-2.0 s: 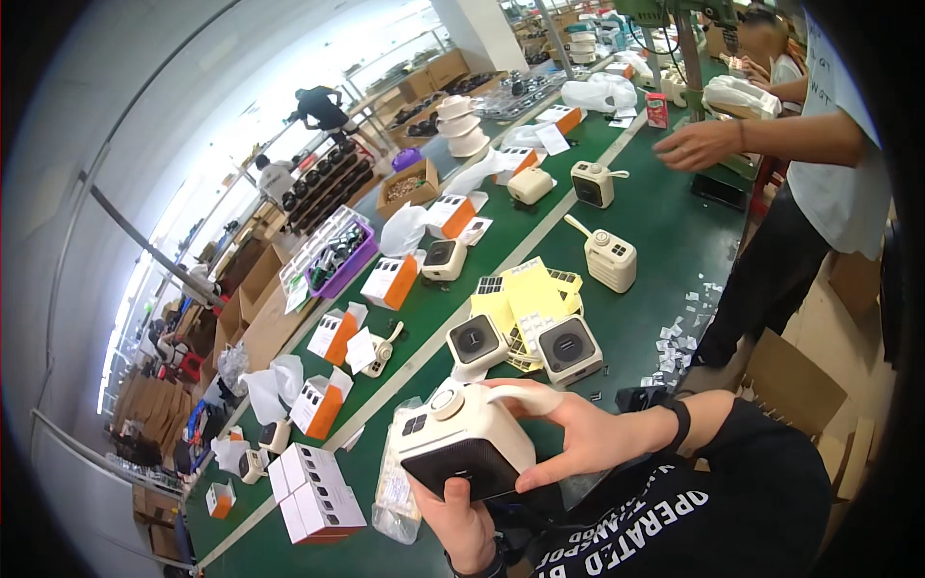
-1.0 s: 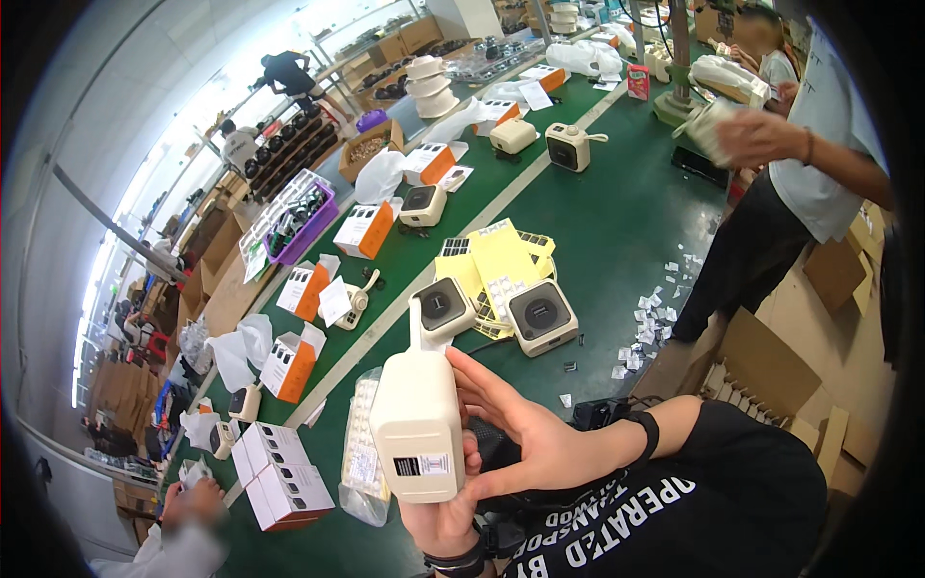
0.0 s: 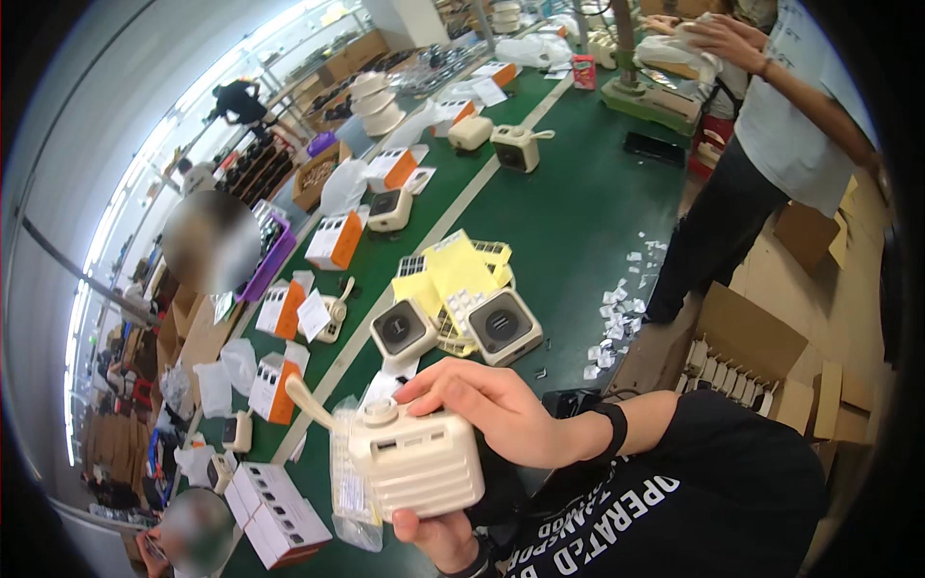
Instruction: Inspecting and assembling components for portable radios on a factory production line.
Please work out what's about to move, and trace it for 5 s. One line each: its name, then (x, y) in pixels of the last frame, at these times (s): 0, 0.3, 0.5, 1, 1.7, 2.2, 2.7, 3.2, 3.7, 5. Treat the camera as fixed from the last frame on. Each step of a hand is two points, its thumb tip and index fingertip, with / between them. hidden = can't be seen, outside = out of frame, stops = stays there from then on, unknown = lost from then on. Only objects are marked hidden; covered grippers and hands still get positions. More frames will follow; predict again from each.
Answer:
cream portable radio with strap: (415, 460) (429, 424) (416, 190) (436, 164) (458, 137) stops
cream portable radio with strap: (389, 211) (389, 211) (389, 211) (389, 211) (389, 211) (411, 170) (410, 245) (387, 361) stops
cream portable radio with strap: (330, 319) (330, 319) (330, 319) (330, 319) (330, 319) (330, 319) (330, 319) (356, 272) (377, 408) (346, 511)
white paper leaflet: (312, 314) (312, 314) (312, 314) (312, 314) (341, 273) (399, 216) stops
left hand: (395, 517)/(381, 450) (414, 496)/(378, 442) (368, 488)/(347, 453) (361, 493)/(345, 479) (343, 499)/(331, 487) (339, 500)/(331, 490) (344, 505)/(331, 494) (332, 515)/(324, 500) (397, 500)/(320, 475) (316, 545)/(324, 501)
right hand: (445, 409)/(410, 386) (453, 426)/(419, 368) (425, 212)/(435, 176) (438, 144)/(432, 141) (366, 296)/(349, 293) (427, 210)/(419, 165) (456, 278)/(414, 240) (360, 299)/(355, 248) (393, 423)/(354, 376) (379, 549)/(358, 448)

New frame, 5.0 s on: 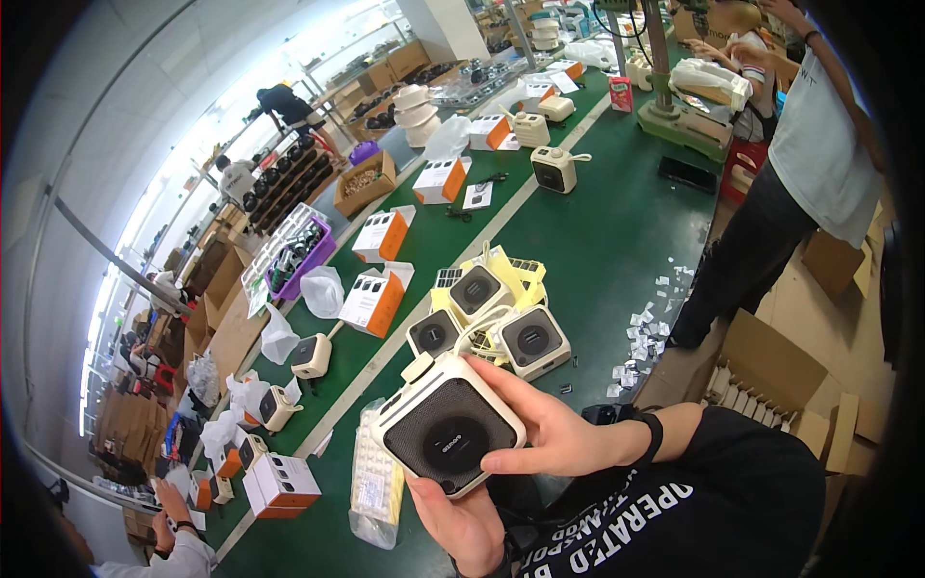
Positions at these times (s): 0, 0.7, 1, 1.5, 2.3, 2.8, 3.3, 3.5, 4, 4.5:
cream portable radio with strap: (448, 429) (411, 473) (411, 522) (414, 539) (410, 517) (428, 231) (460, 207) stops
cream portable radio with strap: (311, 355) (311, 355) (311, 355) (311, 355) (311, 355) (311, 355) (311, 355) (318, 332) (268, 456) (357, 564)
left hand: (400, 481)/(412, 431) (403, 528)/(410, 440) (404, 540)/(410, 453) outside/(384, 498) (436, 557)/(395, 488) (346, 541)/(330, 502) (343, 545)/(334, 517) (345, 554)/(333, 531) (325, 552)/(316, 524) outside/(322, 557)
right hand: (485, 471)/(466, 359) (453, 527)/(429, 479) (467, 548)/(428, 443) (470, 556)/(417, 462) (448, 550)/(398, 485) (424, 239)/(442, 204) (353, 310)/(353, 266) (346, 345)/(346, 298) (361, 433)/(288, 409) outside/(365, 494)

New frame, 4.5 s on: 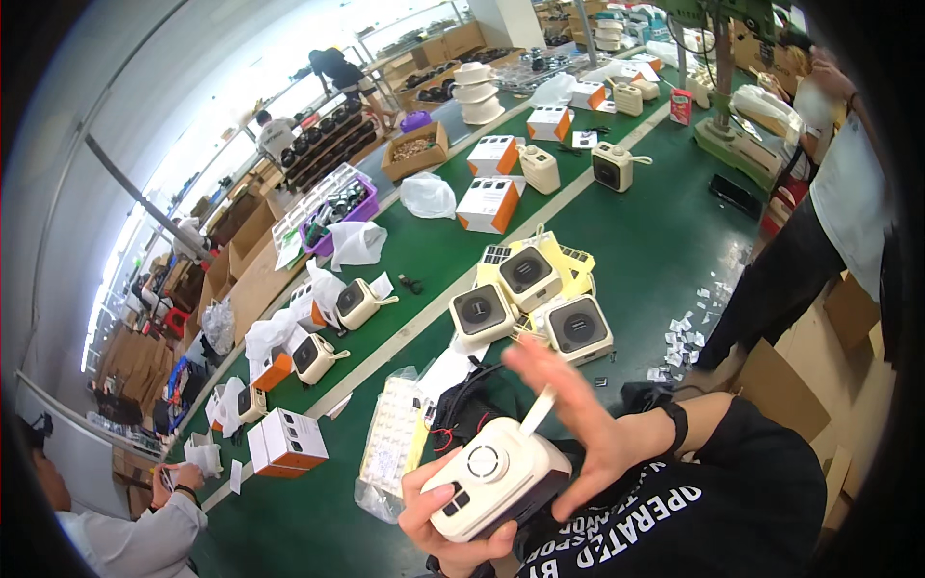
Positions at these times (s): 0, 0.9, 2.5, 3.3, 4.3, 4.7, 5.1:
cream portable radio with strap: (496, 480) (455, 425) (535, 309) (624, 215) stops
cream portable radio with strap: (357, 302) (357, 302) (357, 302) (385, 261) (509, 410) (480, 479) (428, 465)
left hand: (520, 525)/(436, 480) (390, 437)/(428, 399) (464, 469)/(444, 420) (388, 486)/(396, 454) (445, 478)/(393, 426) (459, 506)/(402, 447) (363, 431)/(398, 404)
right hand: (543, 512)/(530, 377) (518, 462)/(480, 364) (561, 321)/(561, 276) (384, 289)/(399, 274) (469, 434)/(425, 416) (533, 479)/(493, 455) (480, 488)/(466, 391)

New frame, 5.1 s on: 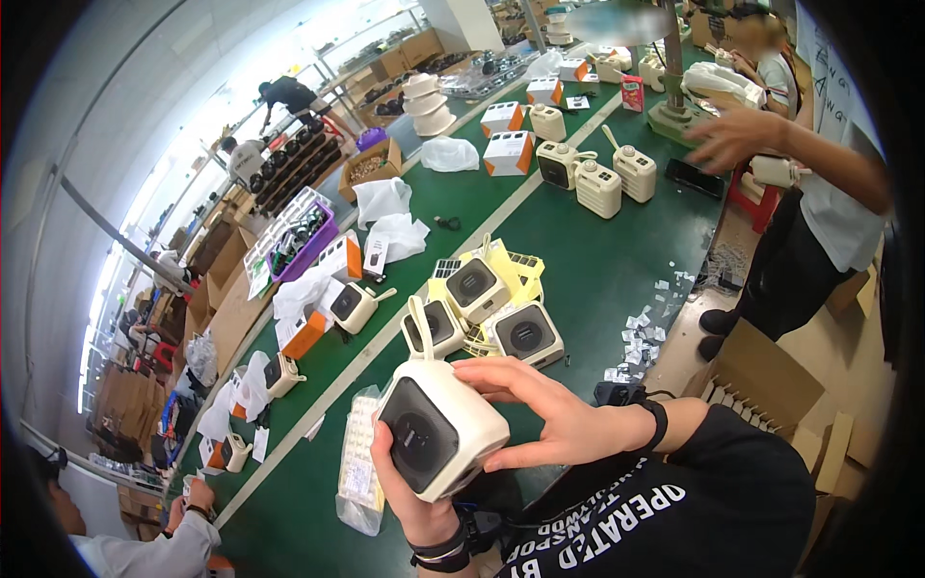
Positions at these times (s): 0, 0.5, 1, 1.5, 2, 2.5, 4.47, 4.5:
cream portable radio with strap: (438, 429) (414, 433) (392, 467) (374, 477) (373, 525) (346, 426) (398, 254) (398, 254)
cream portable radio with strap: (353, 306) (353, 306) (353, 306) (353, 306) (353, 306) (353, 306) (317, 544) (316, 546)
left hand: (368, 425)/(398, 396) (349, 439)/(384, 405) (343, 498)/(344, 445) (332, 510)/(360, 442) (332, 547)/(354, 453) (328, 508)/(345, 467) (336, 556)/(298, 523) (324, 553)/(293, 518)
right hand: (490, 462)/(463, 368) (466, 472)/(442, 381) (447, 496)/(425, 409) (418, 527)/(392, 507) (392, 490)/(375, 474) (357, 410)/(361, 371) (376, 551)/(319, 549) (376, 554)/(316, 546)

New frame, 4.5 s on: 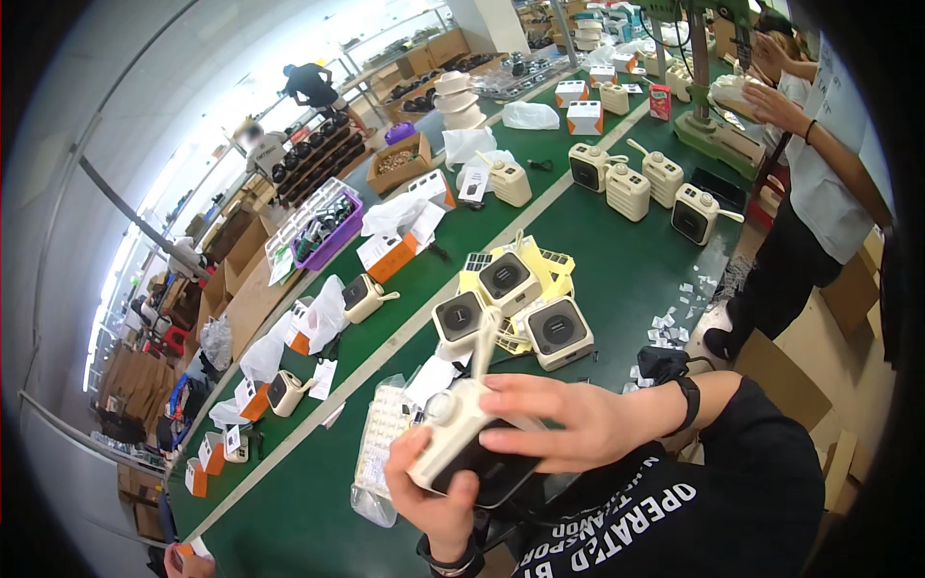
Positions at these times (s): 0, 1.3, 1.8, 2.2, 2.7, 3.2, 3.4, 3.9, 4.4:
cream portable radio with strap: (474, 445) (410, 444) (426, 435) (416, 474) (418, 475) (442, 235) (457, 219) stops
cream portable radio with strap: (361, 298) (361, 298) (361, 298) (361, 298) (361, 298) (361, 298) (353, 280) (380, 272) (334, 483)
left hand: (467, 468)/(413, 431) (350, 469)/(356, 434) (364, 497)/(362, 436) (383, 506)/(370, 455) (407, 502)/(359, 462) (333, 515)/(321, 488) (335, 505)/(329, 479) (337, 520)/(324, 496) (336, 546)/(290, 491)
right hand: (533, 457)/(492, 429) (458, 488)/(431, 423) (444, 481)/(432, 450) (433, 494)/(420, 427) (414, 483)/(390, 431) (425, 246)/(428, 216) (386, 285)/(395, 249) (407, 265)/(425, 251) (435, 469)/(365, 455)

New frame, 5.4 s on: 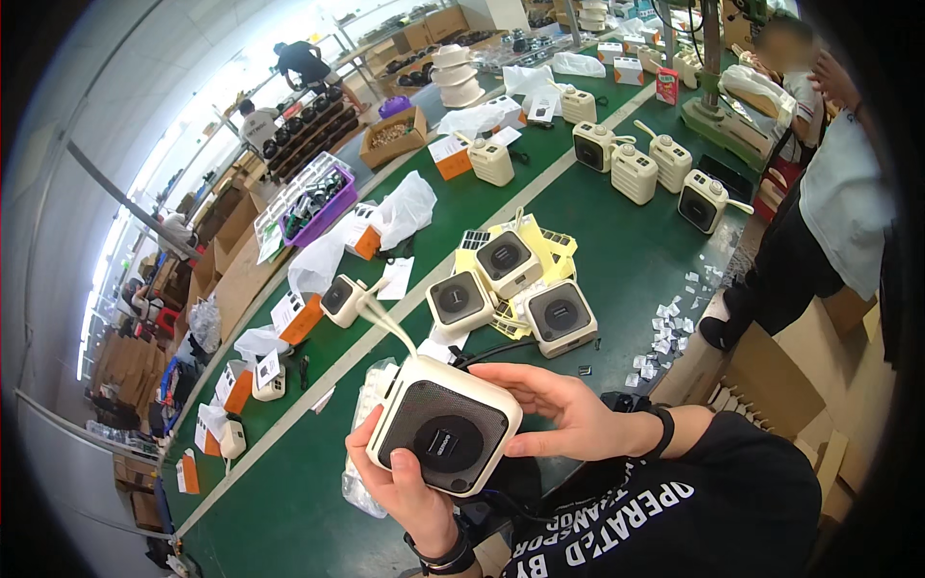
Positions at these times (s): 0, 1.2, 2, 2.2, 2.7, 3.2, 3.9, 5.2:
cream portable radio with strap: (444, 426) (444, 456) (453, 431) (438, 210) (459, 177) stops
cream portable radio with strap: (343, 299) (343, 299) (343, 299) (343, 299) (343, 299) (293, 282) (388, 516) (303, 509)
left hand: (392, 447)/(377, 410) (389, 490)/(406, 414) (412, 471)/(418, 423) (368, 471)/(373, 427) (375, 475)/(380, 442) (369, 501)/(364, 474) (423, 544)/(348, 506) (294, 483)/(344, 459)
right hand: (507, 452)/(478, 367) (488, 453)/(462, 379) (459, 402)/(444, 377) (442, 220)/(457, 188) (403, 253)/(412, 218) (389, 284)/(404, 242) (428, 532)/(387, 544) (351, 551)/(364, 439)

